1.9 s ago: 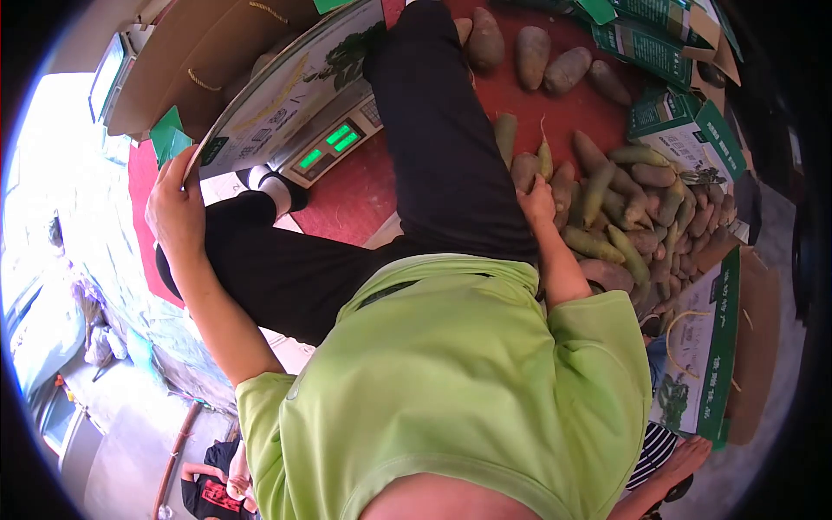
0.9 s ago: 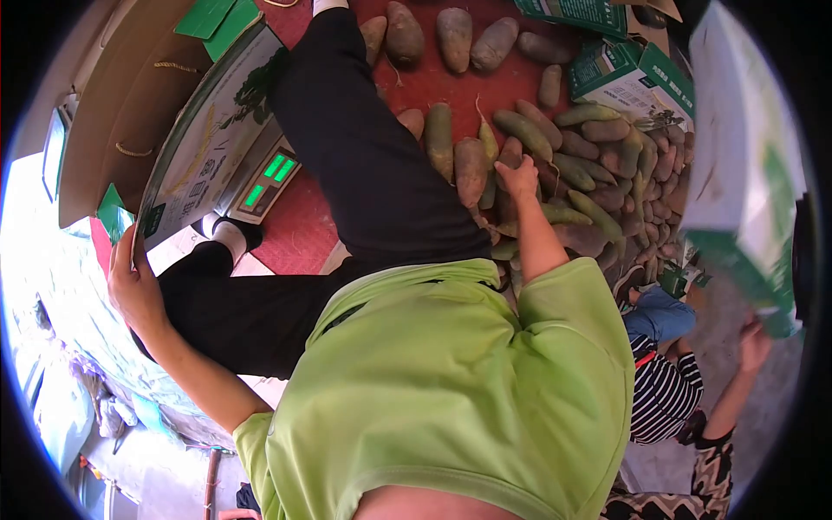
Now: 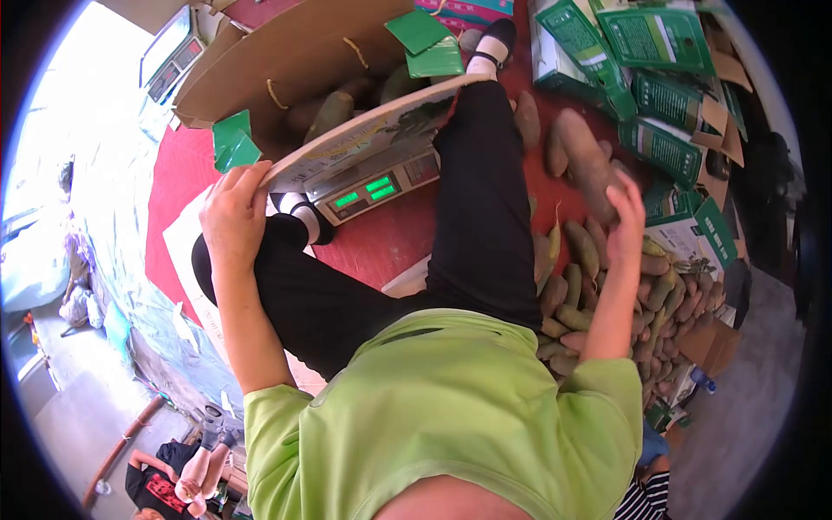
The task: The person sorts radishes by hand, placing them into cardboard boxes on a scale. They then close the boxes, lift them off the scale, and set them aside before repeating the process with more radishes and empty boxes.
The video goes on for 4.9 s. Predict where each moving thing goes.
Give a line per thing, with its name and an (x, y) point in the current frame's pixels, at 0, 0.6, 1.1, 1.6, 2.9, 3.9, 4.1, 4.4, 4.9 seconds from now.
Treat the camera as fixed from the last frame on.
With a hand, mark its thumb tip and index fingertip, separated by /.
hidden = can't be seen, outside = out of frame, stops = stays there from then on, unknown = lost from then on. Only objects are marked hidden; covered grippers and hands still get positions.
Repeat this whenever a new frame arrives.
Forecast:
green and white cardboard box: (331, 97) (300, 91) (312, 98) (324, 110) (315, 101) (139, 277) (169, 299) (234, 373) (269, 390)
long reddish-brown radish: (588, 159) (341, 58) (361, 75) (361, 75) (361, 75) (361, 75) (361, 75) hidden hidden
left hand: (261, 183)/(266, 165) (259, 182)/(260, 168) (170, 164)/(178, 149) (214, 149)/(228, 161) (210, 136)/(231, 144) (117, 326)/(132, 306) (148, 367)/(159, 349) (196, 411)/(209, 401) (202, 380)/(210, 373)
right hand: (612, 191)/(613, 171) (341, 45)/(349, 21) (448, 17)/(444, 21) (444, 29)/(440, 38) (442, 16)/(440, 29) (147, 180)/(171, 171) (189, 253)/(205, 223) (262, 360)/(266, 331) (217, 342)/(216, 335)

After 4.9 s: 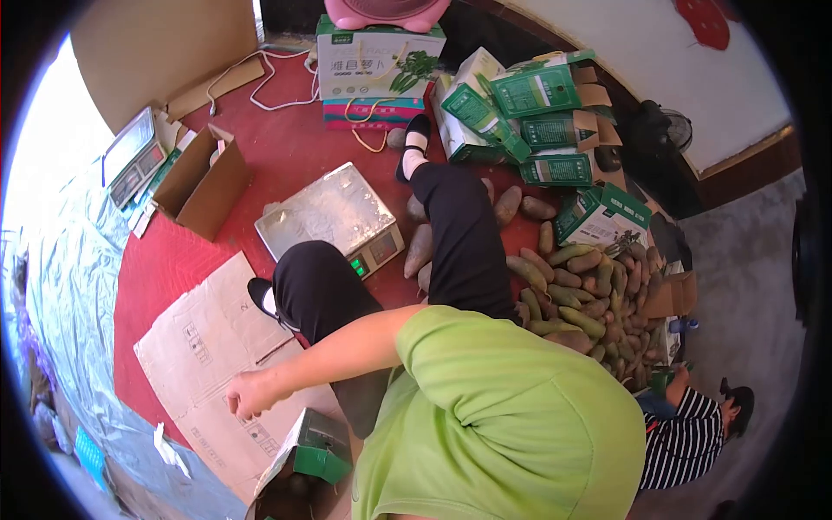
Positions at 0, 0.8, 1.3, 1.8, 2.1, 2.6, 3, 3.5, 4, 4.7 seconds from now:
green and white cardboard box: (302, 474) hidden hidden hidden hidden hidden hidden (321, 441) stops
green and white cardboard box: (538, 91) (538, 91) (542, 90) (537, 88) (539, 88) (541, 85) (428, 108) (296, 168) (310, 176) (328, 172)
left hand: (220, 483)/(225, 477) (301, 218)/(301, 201) (341, 221)/(334, 206) (334, 226)/(326, 212) (327, 233)/(318, 218) (321, 238)/(312, 224) (307, 243)/(298, 232) (294, 250)/(287, 239) (288, 200)/(279, 162) (318, 218)/(318, 208)
right hand: (245, 417)/(239, 414) (504, 126)/(504, 122) (546, 97)/(555, 95) (542, 80)/(560, 80) (540, 82)/(551, 85) (603, 54)/(600, 52) (546, 37)/(530, 28) (420, 126)/(414, 145) (430, 136)/(425, 140) (489, 247)/(487, 247)

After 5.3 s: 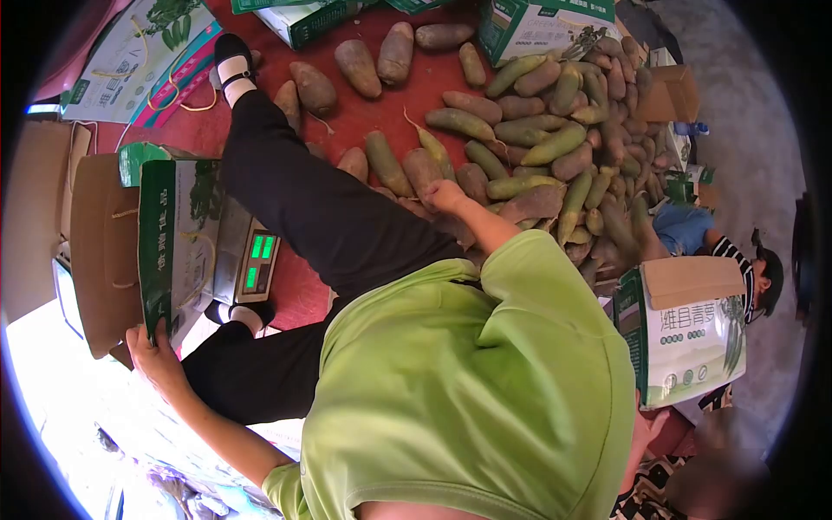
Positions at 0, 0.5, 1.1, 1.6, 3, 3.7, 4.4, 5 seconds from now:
green and white cardboard box: (146, 247) (148, 245) (147, 243) (132, 262) (146, 247) (160, 242) (144, 248) (125, 264)
green radish: (520, 187) (520, 187) (525, 181) (485, 147) hidden hidden hidden hidden
brownish radish: (572, 161) (572, 161) (572, 161) (572, 161) (572, 161) (572, 161) (531, 188) (234, 38)
right hand: (422, 198)/(426, 199) (438, 195)/(447, 184) (491, 189)/(491, 182) (476, 155)/(483, 134) (266, 74)/(264, 58) (517, 176)/(532, 163) (518, 186)/(541, 184) (227, 104)/(205, 28)

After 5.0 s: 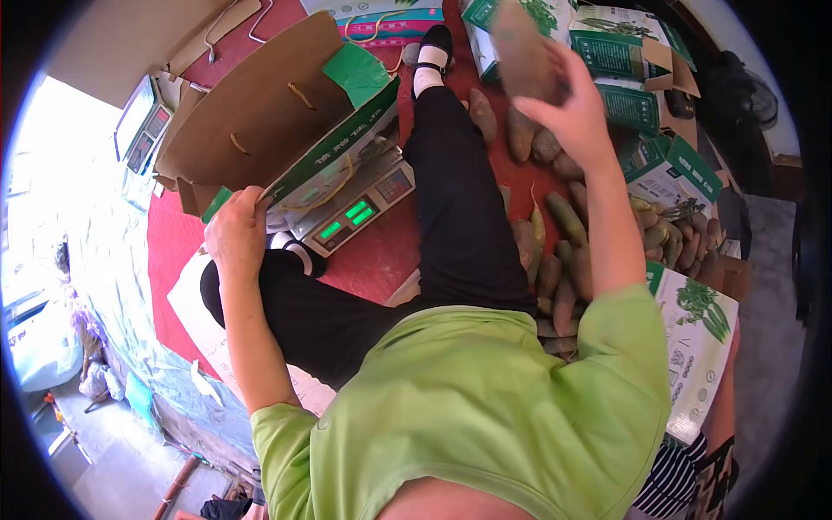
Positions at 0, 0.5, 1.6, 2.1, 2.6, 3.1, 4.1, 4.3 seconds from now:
green and white cardboard box: (286, 123) (287, 131) (312, 130) (312, 126) (283, 130) (268, 139) (299, 126) (305, 118)
brownish radish: (524, 58) (261, 133) hidden hidden hidden (332, 156) stops
brown-green radish: hidden hidden (598, 291) (606, 290) (585, 239) (404, 25) hidden hidden
left hand: (263, 198)/(259, 195) (267, 198)/(263, 196) (265, 193)/(257, 187) (264, 195)/(257, 187) (267, 205)/(263, 199) (266, 220)/(265, 222) (270, 203)/(269, 197) (270, 198)/(265, 192)
right hand: (521, 104)/(542, 44) (296, 119)/(265, 107) (523, 267)/(526, 260) (581, 296)/(579, 278) (579, 255)/(588, 225) (417, 64)/outside (465, 72)/(457, 48) (545, 136)/(545, 122)

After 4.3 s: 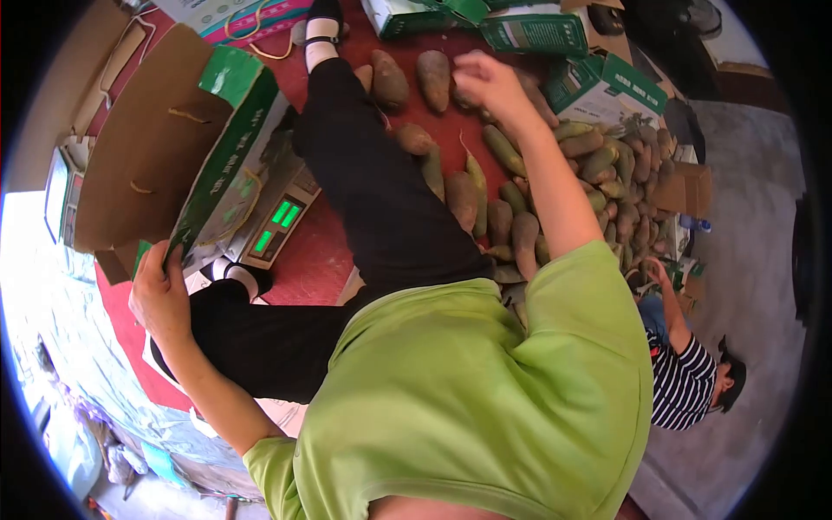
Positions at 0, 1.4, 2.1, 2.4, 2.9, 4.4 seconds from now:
green and white cardboard box: (182, 149) (181, 165) (193, 163) (184, 163) stops
thick brown radish: (415, 138) (420, 130) (197, 39) (162, 151) hidden hidden
left hand: (174, 248)/(167, 243) (174, 248)/(168, 243) (182, 266)/(172, 267) (179, 262)/(171, 261) (175, 249)/(168, 245) (122, 268)/(129, 260)
right hand: (456, 82)/(454, 66) (420, 138)/(435, 121) (257, 26)/outside (172, 148)/(161, 114) (329, 49)/(324, 25) (542, 188)/(563, 173)

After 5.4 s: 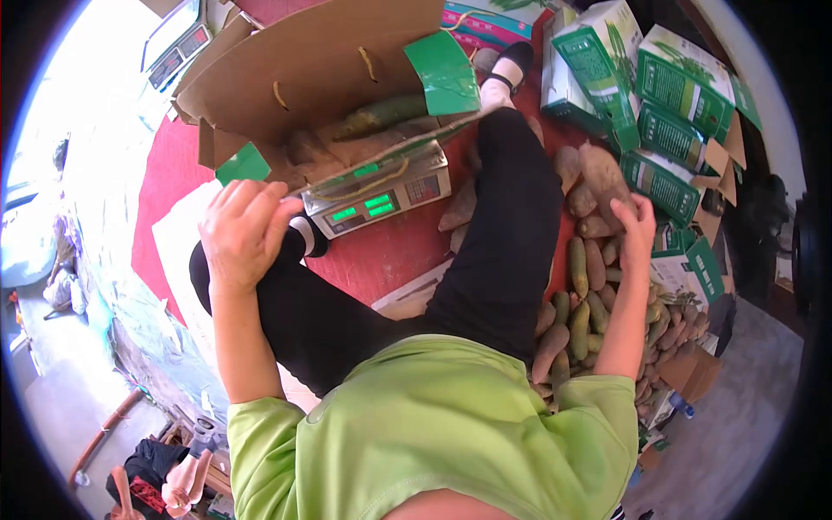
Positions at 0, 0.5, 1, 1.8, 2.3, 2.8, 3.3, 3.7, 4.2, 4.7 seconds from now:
reddish-brown radish: (606, 182) (422, 65) (342, 143) stops
tapered reddish radish: (549, 351) (549, 351) (549, 351) (549, 351) (552, 351) (555, 343) (571, 323) (610, 169) (389, 84) (360, 117)
left hand: (299, 199)/(280, 190) (294, 206)/(279, 197) (296, 201)/(282, 191) (273, 178)/(275, 173) (253, 170)/(262, 164) (272, 173)/(268, 174) (270, 179)/(259, 184) (266, 178)/(255, 188) (262, 177)/(253, 183) (259, 176)/(249, 181)
right hand: (616, 203)/(625, 197) (421, 71)/(438, 27) (368, 73)/(370, 45) (601, 285)/(604, 282) (550, 354)/(566, 350) (539, 356)/(566, 348) (582, 325)/(584, 322) (638, 205)/(637, 176) (386, 79)/(384, 57) (391, 58)/(405, 45)

